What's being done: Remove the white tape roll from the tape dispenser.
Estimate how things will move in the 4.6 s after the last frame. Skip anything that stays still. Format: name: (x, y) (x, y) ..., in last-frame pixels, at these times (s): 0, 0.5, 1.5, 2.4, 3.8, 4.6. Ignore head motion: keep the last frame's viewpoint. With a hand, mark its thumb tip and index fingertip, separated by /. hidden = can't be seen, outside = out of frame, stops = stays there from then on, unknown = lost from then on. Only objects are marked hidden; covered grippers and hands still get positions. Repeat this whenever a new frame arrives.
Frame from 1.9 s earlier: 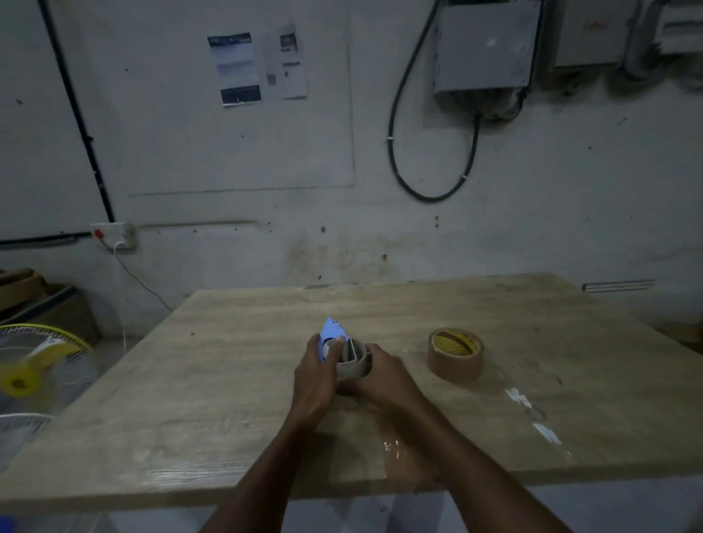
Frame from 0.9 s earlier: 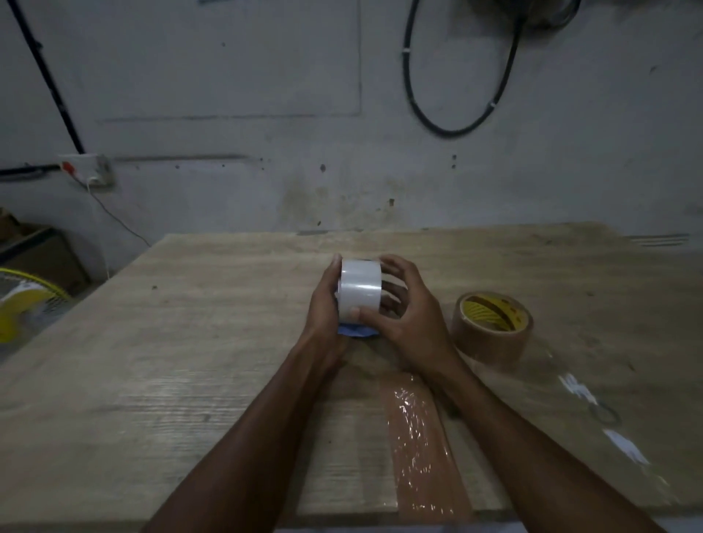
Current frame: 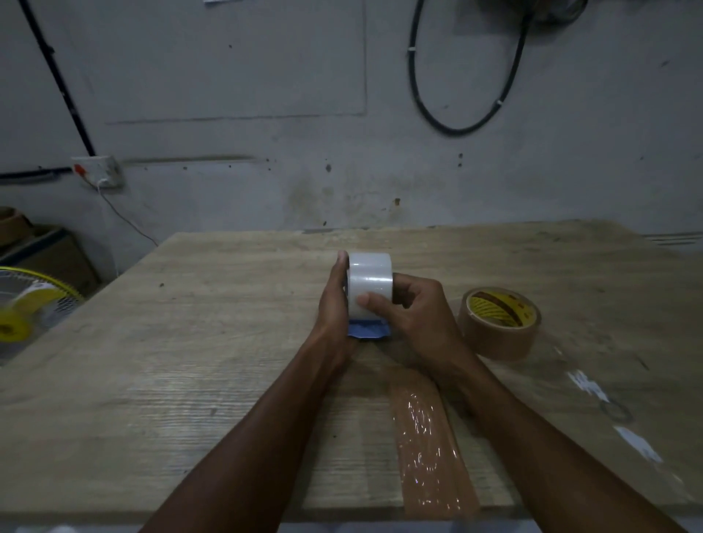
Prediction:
blue tape dispenser: (367, 326) (379, 325) (365, 324) (368, 321) (352, 296) (369, 291)
white translucent tape roll: (370, 286) (380, 285) (359, 283) (367, 277) (404, 257) (457, 221)
left hand: (345, 258)/(378, 273) (355, 264)/(382, 276) (340, 263)/(369, 275) (346, 262)/(373, 274) (329, 265)/(357, 267) (364, 243)/(383, 264)
right hand: (362, 298)/(362, 279) (374, 271)/(373, 277) (356, 301)/(378, 253) (360, 304)/(386, 243) (418, 249)/(410, 245) (492, 221)/(443, 222)

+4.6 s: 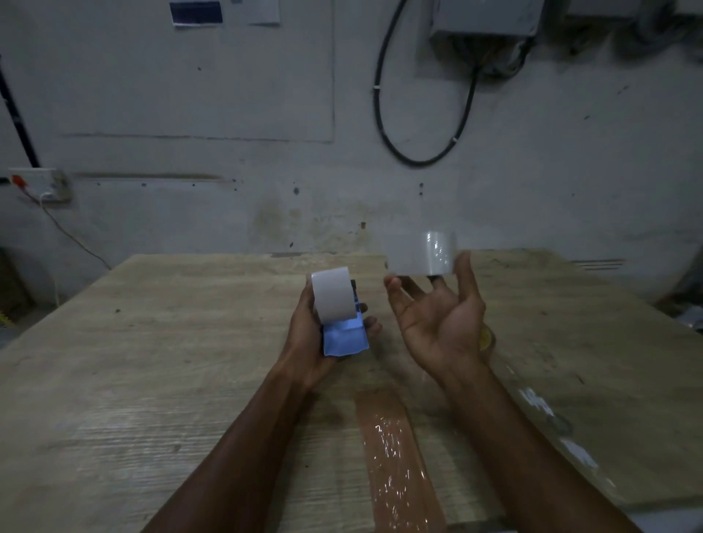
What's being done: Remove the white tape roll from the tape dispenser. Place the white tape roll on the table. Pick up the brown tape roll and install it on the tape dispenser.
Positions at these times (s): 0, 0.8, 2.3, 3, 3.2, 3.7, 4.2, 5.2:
blue tape dispenser: (341, 316) (381, 324) (385, 328) (366, 321) (366, 321) (365, 320) (349, 310) (353, 325)
white translucent tape roll: (422, 253) (550, 278) (539, 311) (541, 319) stops
brown tape roll: (487, 341) (487, 341) (487, 341) (487, 341) (487, 341) (453, 347) (418, 287) (393, 298)
left hand: (337, 271)/(353, 290) (361, 293)/(399, 301) (368, 298)/(406, 314) (351, 291)/(383, 301) (348, 290)/(381, 299) (339, 296)/(370, 303) (330, 282)/(359, 294) (334, 290)/(359, 296)
right hand: (452, 253)/(409, 251) (555, 279)/(547, 278) (514, 311)/(568, 298) (445, 284)/(461, 270) (424, 322)/(447, 306) (424, 332)/(441, 343) (417, 279)/(421, 282) (394, 312)/(402, 289)

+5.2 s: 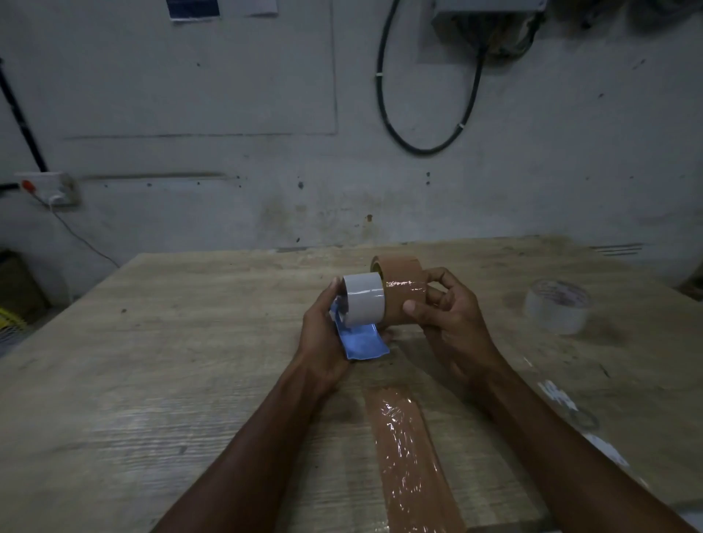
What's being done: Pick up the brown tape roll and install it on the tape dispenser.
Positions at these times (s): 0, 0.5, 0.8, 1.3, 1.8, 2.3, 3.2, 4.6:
blue tape dispenser: (360, 319) (353, 328) (350, 332) (346, 329) (340, 323) (344, 320) (356, 321) (356, 325)
brown tape roll: (400, 289) (375, 301) (376, 301) (370, 308) (365, 319) (370, 311) (379, 309) (382, 310)
left hand: (340, 283)/(366, 288) (341, 282)/(352, 288) (346, 289)/(347, 281) (327, 285)/(365, 290) (327, 282)/(366, 292) (330, 278)/(363, 290) (391, 308)/(370, 280) (389, 309)/(374, 280)
right hand: (403, 304)/(410, 280) (393, 310)/(394, 292) (383, 315)/(377, 291) (387, 305)/(374, 303) (377, 310)/(365, 315) (384, 314)/(372, 304) (403, 289)/(403, 263) (395, 277)/(397, 277)

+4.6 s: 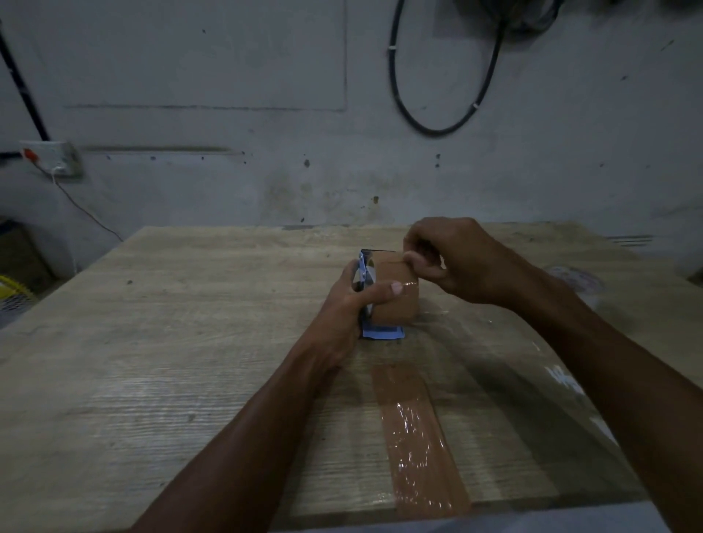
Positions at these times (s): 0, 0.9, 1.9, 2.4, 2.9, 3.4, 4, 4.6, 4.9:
blue tape dispenser: (366, 303) (367, 299) (366, 290) (363, 285) (362, 283) (361, 292) (364, 281) (363, 297) (367, 290)
brown tape roll: (392, 289) (394, 290) (393, 290) (393, 301) (391, 314) (391, 314) (395, 319) (408, 320) (403, 314)
left hand: (400, 288)/(385, 258) (404, 295)/(386, 256) (391, 263)/(384, 259) (392, 284)/(371, 256) (382, 256)/(381, 261) (388, 271)/(381, 270) (393, 283)/(384, 262) (389, 283)/(382, 271) (368, 242)/(376, 258)
right hand: (407, 256)/(409, 256) (405, 260)/(399, 244) (393, 243)/(393, 242) (393, 241)/(391, 244) (396, 236)/(396, 244) (389, 231)/(386, 257) (392, 244)/(396, 254) (405, 256)/(403, 269) (404, 244)/(400, 261)

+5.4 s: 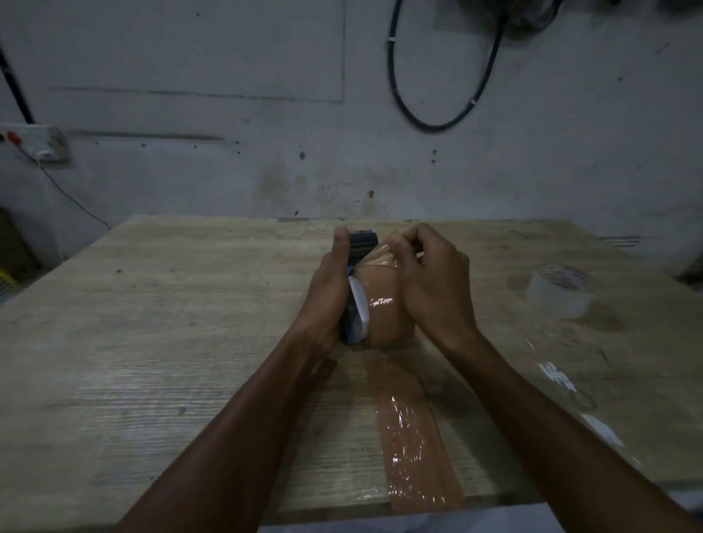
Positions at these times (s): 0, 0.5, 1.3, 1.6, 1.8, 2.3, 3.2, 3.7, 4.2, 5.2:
blue tape dispenser: (355, 285) (357, 271) (372, 252) (375, 251) (376, 251) (377, 250) (365, 257) (363, 260) (366, 267) (373, 267)
brown tape roll: (383, 306) (383, 307) (368, 309) (372, 311) (372, 311) (370, 312) (382, 320) (382, 322) (384, 326) (386, 327)
left hand: (345, 225)/(369, 246) (394, 284)/(377, 251) (392, 271)/(370, 254) (392, 270)/(373, 250) (392, 271)/(372, 250) (391, 274)/(377, 251) (396, 274)/(390, 259) (396, 271)/(389, 258) (398, 280)/(386, 259) (401, 284)/(393, 261)
right hand: (396, 233)/(394, 247) (402, 229)/(396, 243) (411, 247)/(402, 259) (412, 253)/(404, 266) (414, 253)/(405, 265) (413, 241)/(411, 255) (401, 231)/(393, 240) (390, 209)/(387, 216) (382, 205)/(381, 210) (369, 201)/(372, 204)

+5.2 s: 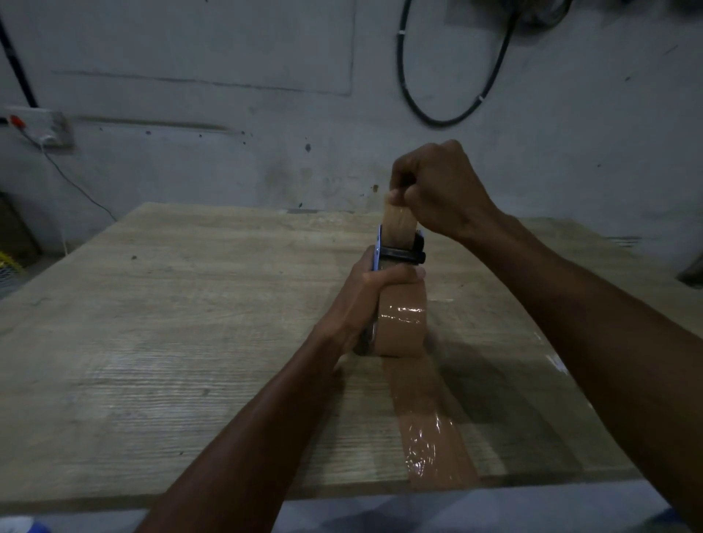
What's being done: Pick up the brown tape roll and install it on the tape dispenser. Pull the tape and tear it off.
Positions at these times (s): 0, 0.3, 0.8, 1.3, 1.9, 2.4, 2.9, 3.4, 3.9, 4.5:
blue tape dispenser: (390, 259) (392, 260) (370, 267) (384, 253) (449, 254) (490, 374) (489, 413) (495, 434) (477, 455) (465, 430)
brown tape roll: (401, 318) (403, 317) (395, 301) (428, 259) (438, 297) (500, 448) (508, 492) (515, 520) outside (486, 496)
left hand: (418, 276)/(408, 254) (416, 276)/(407, 255) (385, 232)/(389, 256) (413, 251)/(390, 254) (446, 156)/(420, 205) (459, 276)/(434, 281) (463, 291)/(457, 295) (443, 321)/(444, 321) (431, 358)/(437, 357) (411, 349)/(427, 356)
right hand: (389, 195)/(392, 197) (399, 190)/(400, 189) (452, 140)/(443, 152) (382, 286)/(392, 273) (448, 232)/(432, 269) (483, 351)/(469, 366) (480, 385)/(466, 403) (482, 405)/(470, 423) (470, 437)/(464, 439) (475, 405)/(460, 429)

